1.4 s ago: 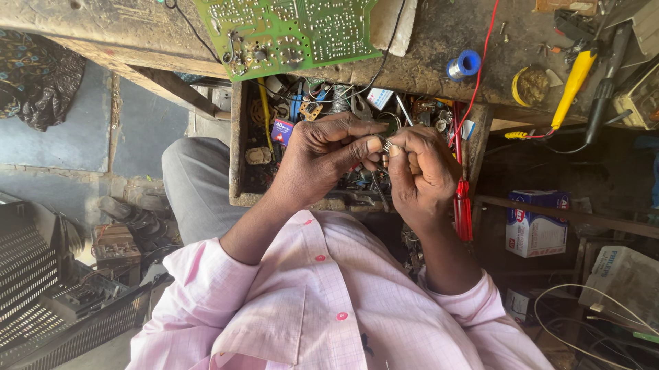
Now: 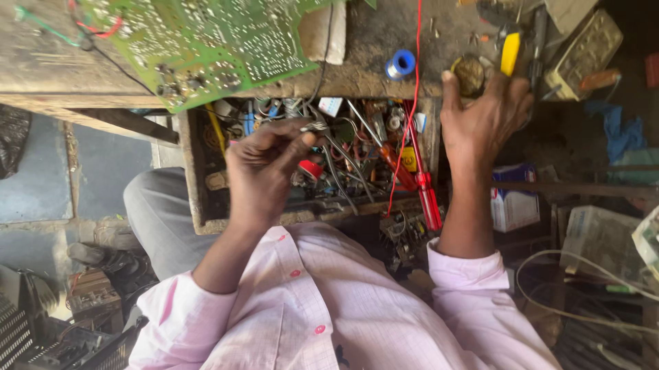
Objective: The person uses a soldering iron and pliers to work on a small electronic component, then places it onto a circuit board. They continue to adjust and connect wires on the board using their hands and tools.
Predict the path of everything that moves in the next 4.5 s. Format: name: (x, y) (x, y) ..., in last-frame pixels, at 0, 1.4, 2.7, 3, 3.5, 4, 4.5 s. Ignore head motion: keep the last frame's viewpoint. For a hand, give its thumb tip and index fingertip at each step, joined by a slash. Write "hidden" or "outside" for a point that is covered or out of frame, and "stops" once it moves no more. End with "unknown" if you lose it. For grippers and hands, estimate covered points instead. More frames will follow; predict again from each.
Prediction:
small multi-pin electronic component: (316, 127) (342, 118) (335, 103) (339, 108) (359, 120) (352, 114) (351, 113)
round yellow flux tin: (467, 76) (358, 119) (439, 61) stops
black-handled soldering iron: (536, 60) (536, 60) (550, 72) (564, 114) (565, 159) (473, 163) (458, 158)
left hand: (308, 138)/(310, 126) (340, 124)/(337, 111) (326, 105)/(332, 111) (331, 114)/(338, 91) (352, 125)/(361, 102) (338, 124)/(350, 101) (339, 123)/(351, 100)
right hand: (448, 79)/(488, 73) (359, 133)/(367, 97) (543, 98)/(561, 86) (573, 125)/(585, 119) (589, 186)/(610, 176) (500, 176)/(514, 170) (482, 171)/(500, 166)

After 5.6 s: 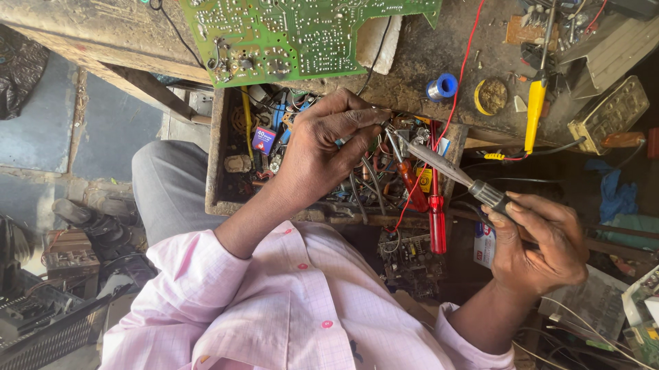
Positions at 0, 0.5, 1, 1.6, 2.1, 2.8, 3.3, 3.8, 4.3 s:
small multi-pin electronic component: (387, 124) (387, 127) (385, 127) (382, 122) (382, 125) (381, 121) (380, 124) (372, 118) (373, 121)
black-handled soldering iron: (480, 189) (476, 188) (472, 187) (473, 189) (467, 188) (471, 188) (466, 188) (475, 190) (469, 187)
left hand: (373, 132)/(386, 113) (373, 135)/(388, 115) (373, 136)/(386, 117) (370, 131)/(381, 112) (371, 133)/(383, 114) (370, 128)/(377, 111) (371, 130)/(378, 112) (366, 123)/(373, 116) (365, 122)/(372, 124)
right hand: (496, 207)/(515, 206) (492, 205)/(512, 204) (488, 202)/(508, 199) (488, 207)/(508, 204) (480, 206)/(499, 203) (483, 206)/(504, 206) (475, 206)/(496, 204) (488, 206)/(511, 206) (481, 209)/(502, 206)

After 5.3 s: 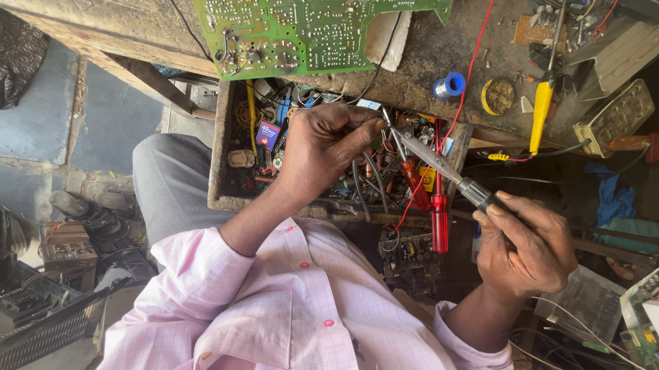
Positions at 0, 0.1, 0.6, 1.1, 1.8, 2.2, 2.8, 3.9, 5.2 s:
left hand: (375, 126)/(377, 129) (375, 125)/(377, 130) (377, 128)/(381, 124) (365, 115)/(373, 117) (369, 123)/(376, 120) (373, 124)/(381, 122) (368, 123)/(376, 123) (366, 120)/(375, 120) (377, 130)/(381, 130)
right hand: (474, 206)/(495, 205) (473, 207)/(494, 205) (468, 204)/(487, 204) (481, 205)/(503, 204) (472, 211)/(494, 208) (468, 210)/(485, 209) (472, 210)/(495, 207) (488, 212)/(510, 212) (470, 213)/(490, 210)

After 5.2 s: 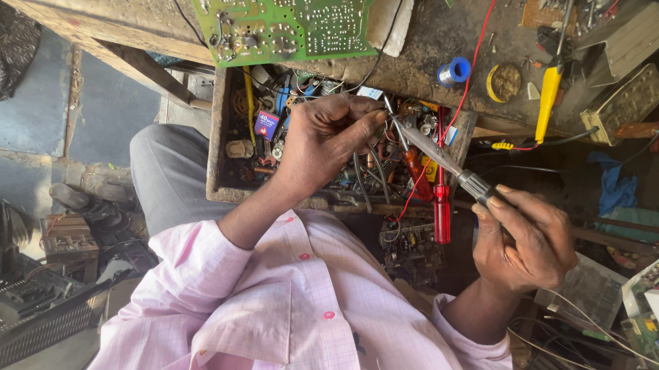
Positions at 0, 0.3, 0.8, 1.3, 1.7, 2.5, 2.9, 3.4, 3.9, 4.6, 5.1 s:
small multi-pin electronic component: (387, 116) (372, 113) (321, 121) (305, 123) (293, 126) (317, 128) (327, 132) (331, 136) (331, 136) (329, 139) (329, 142)
black-handled soldering iron: (467, 180) (510, 181) (599, 137) (575, 113) (555, 127) stops
dark metal pliers: (367, 159) (367, 159) (367, 159) (367, 159) (367, 159) (377, 185) (353, 203) (348, 201) stops
left hand: (378, 119)/(383, 118) (357, 114)/(361, 110) (314, 121)/(318, 119) (296, 120)/(302, 108) (292, 132)/(295, 115) (310, 134)/(317, 111) (320, 139)/(329, 118) (324, 142)/(332, 124) (325, 142)/(332, 122) (325, 147)/(332, 126) (326, 150)/(334, 128)
right hand: (474, 203)/(494, 200) (524, 203)/(543, 201) (605, 152)/(620, 151) (550, 140)/(580, 135) (351, 183)/(373, 143) (407, 215)/(389, 193) (388, 229)/(371, 216) (385, 227)/(365, 214) (386, 227)/(368, 213) (386, 227)/(368, 215) (386, 226)/(367, 219)

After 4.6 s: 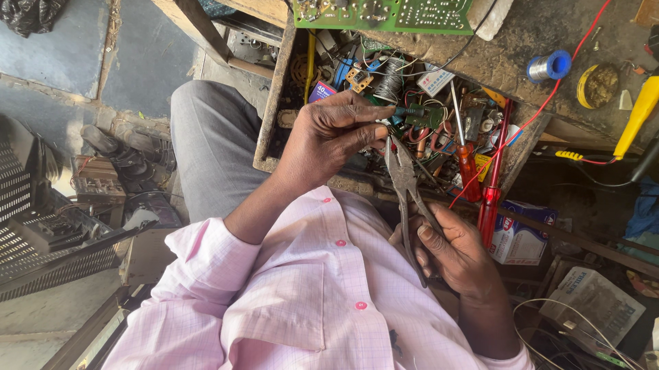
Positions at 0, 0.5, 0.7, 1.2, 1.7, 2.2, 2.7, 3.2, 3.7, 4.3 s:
small multi-pin electronic component: (387, 125) (387, 128) (389, 129) (391, 131) (394, 133) (393, 136) (392, 141) (391, 145) (390, 146) (385, 133)
dark metal pliers: (408, 196) (409, 199) (410, 200) (416, 207) (414, 205) (416, 205) (413, 205) (413, 209) (411, 210) (442, 201)
left hand: (383, 133)/(393, 112) (383, 137)/(395, 114) (382, 138)/(396, 116) (384, 140)/(400, 118) (385, 138)/(399, 123) (385, 139)/(396, 129) (384, 145)/(392, 136) (383, 148)/(393, 141) (383, 146)/(394, 138) (376, 130)/(384, 124)
right hand: (427, 226)/(407, 209) (429, 225)/(406, 214) (428, 224)/(408, 215) (441, 232)/(415, 212) (441, 236)/(411, 221) (442, 236)/(412, 222) (442, 235)/(410, 221) (444, 239)/(409, 228) (443, 239)/(410, 230) (464, 235)/(436, 210)

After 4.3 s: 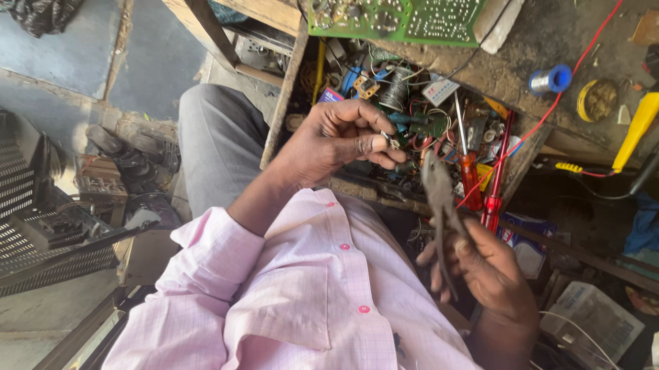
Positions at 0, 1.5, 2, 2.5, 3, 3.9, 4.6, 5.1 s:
small multi-pin electronic component: (389, 141) (401, 150) (401, 160) (401, 161) (399, 161) (399, 160) (399, 162) (395, 148)
dark metal pliers: (444, 209) (430, 128) stops
left hand: (381, 138)/(389, 132) (391, 156)/(398, 148) (391, 161)/(397, 155) (392, 163)/(397, 157) (388, 162)/(395, 156) (391, 162)/(400, 154) (391, 161)/(398, 153) (384, 155)/(389, 147)
right hand: (463, 243)/(437, 218) (429, 169)/(441, 152) (405, 168)/(421, 151) (396, 165)/(411, 154) (394, 164)/(409, 155) (408, 161)/(410, 157) (406, 160)/(404, 156) (431, 170)/(461, 149)

